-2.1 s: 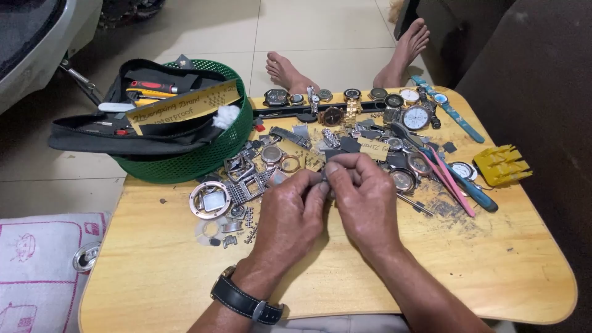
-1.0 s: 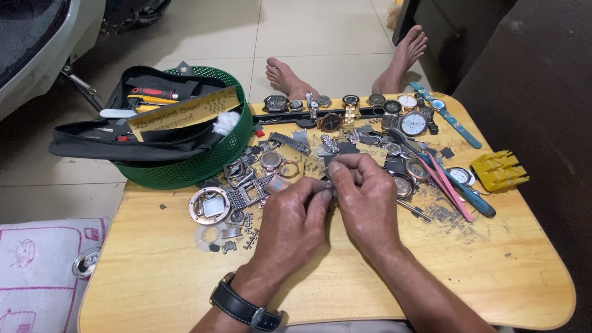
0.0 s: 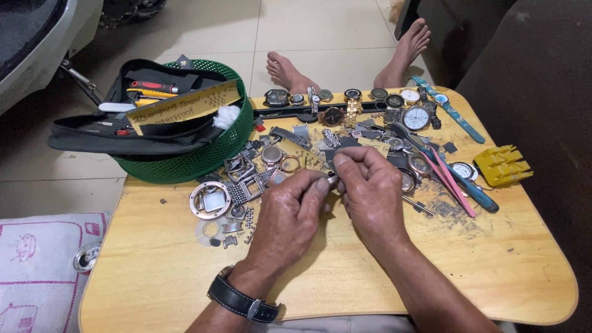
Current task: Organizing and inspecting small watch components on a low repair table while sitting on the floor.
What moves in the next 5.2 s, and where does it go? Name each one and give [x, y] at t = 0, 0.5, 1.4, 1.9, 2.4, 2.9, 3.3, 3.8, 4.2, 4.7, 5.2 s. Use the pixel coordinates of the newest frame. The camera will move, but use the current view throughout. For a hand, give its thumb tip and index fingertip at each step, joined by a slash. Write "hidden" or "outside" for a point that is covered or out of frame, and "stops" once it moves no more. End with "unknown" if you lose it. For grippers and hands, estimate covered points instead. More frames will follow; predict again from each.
silver metal watch case: [331, 180] [332, 183] [325, 172] [325, 173] [325, 174] [324, 175] [325, 173] [327, 171] [324, 171] [323, 173] [316, 173]
small gray sandpaper piece: [333, 172] [335, 170] [327, 163] [327, 167] [328, 166] [326, 164] [330, 161] [338, 162] [329, 167] [326, 166] [321, 163]
left hand: [320, 180]/[334, 186] [324, 179]/[331, 190] [317, 176]/[332, 183] [316, 178]/[331, 178] [318, 179]/[332, 182] [315, 176]/[330, 179] [315, 177]/[329, 182] [317, 177]/[331, 180] [315, 174]/[331, 174] [314, 175]/[329, 179] [299, 167]/[316, 177]
right hand: [342, 160]/[337, 155] [345, 158]/[338, 153] [337, 164]/[329, 158] [334, 166]/[328, 159] [337, 167]/[328, 164] [335, 169]/[331, 156] [341, 164]/[338, 155] [346, 166]/[342, 153] [338, 164]/[336, 157] [334, 163]/[338, 153] [326, 165]/[321, 160]

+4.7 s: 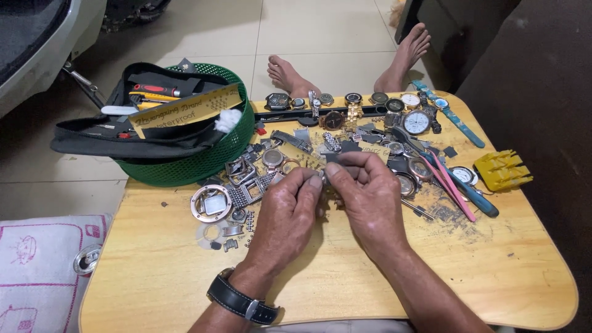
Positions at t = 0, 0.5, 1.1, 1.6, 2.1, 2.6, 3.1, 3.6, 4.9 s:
silver metal watch case: [323, 178] [316, 178] [325, 182] [333, 195] [331, 194] [330, 194] [331, 192] [329, 192] [329, 188]
left hand: [314, 179]/[329, 183] [299, 172]/[316, 181] [310, 177]/[321, 178] [325, 184]/[333, 182] [320, 181]/[329, 180] [317, 179]/[326, 183] [316, 178]/[328, 186] [313, 178]/[324, 187] [311, 178]/[323, 185]
right hand: [333, 168]/[338, 158] [325, 170]/[321, 164] [333, 171]/[331, 158] [332, 172]/[332, 159] [332, 173]/[332, 160] [338, 171]/[339, 161] stops

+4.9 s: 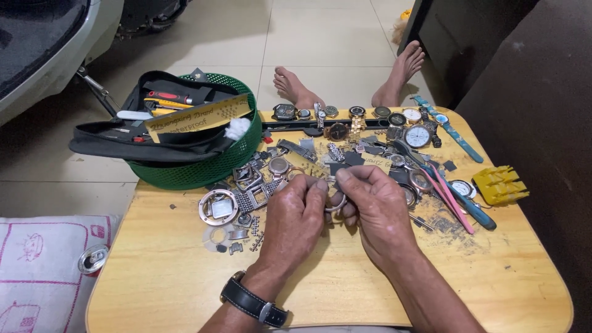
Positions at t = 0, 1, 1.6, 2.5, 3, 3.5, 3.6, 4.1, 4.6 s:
left hand: [317, 185]/[328, 192] [325, 185]/[323, 183] [326, 193]/[339, 195] [330, 197]/[340, 199] [322, 190]/[334, 192] [330, 198]/[338, 202] [331, 202]/[339, 204] [327, 196]/[341, 197] [323, 193]/[338, 195]
right hand: [343, 173]/[344, 172] [345, 181]/[344, 168] [342, 176]/[342, 169] [341, 174]/[347, 165] [342, 180]/[339, 173] [336, 184]/[337, 174] [342, 178]/[346, 166] stops

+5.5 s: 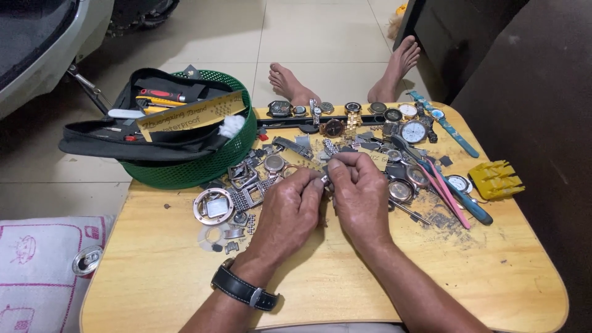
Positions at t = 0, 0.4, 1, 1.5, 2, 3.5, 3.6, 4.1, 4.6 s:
pink tweezers: [447, 195] [447, 195] [447, 195] [421, 173] [419, 193] hidden [391, 163] [406, 192] [406, 192]
blue toothbrush: [451, 190] [451, 190] [474, 205] [437, 206] [429, 192] [406, 153] [404, 153] [428, 187] [428, 187]
right hand: [336, 165]/[332, 159] [333, 165]/[332, 157] [411, 158]/[421, 144] [375, 170]/[384, 153] [336, 172]/[335, 161] [415, 167]/[418, 150] [409, 170]/[412, 154] [334, 169]/[332, 157] [332, 170]/[333, 159]

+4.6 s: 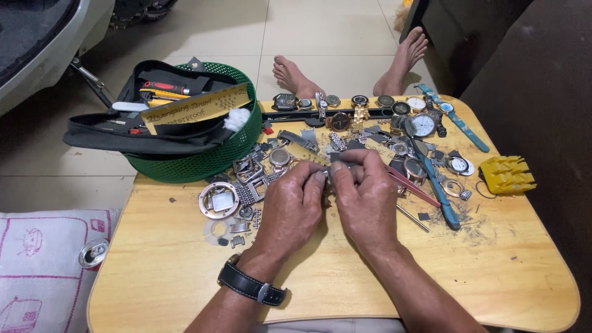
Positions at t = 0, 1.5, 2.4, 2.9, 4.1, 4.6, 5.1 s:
right hand: [339, 165]/[340, 154] [341, 169]/[336, 159] [339, 167]/[333, 159] [340, 166]/[356, 150] [338, 167]/[339, 159] [340, 166]/[341, 158] [338, 165]/[341, 155]

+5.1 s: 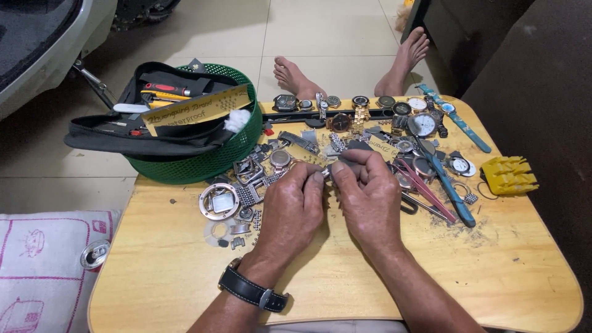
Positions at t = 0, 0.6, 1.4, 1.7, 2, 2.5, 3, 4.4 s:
left hand: [315, 177]/[327, 175] [318, 178]/[330, 178] stops

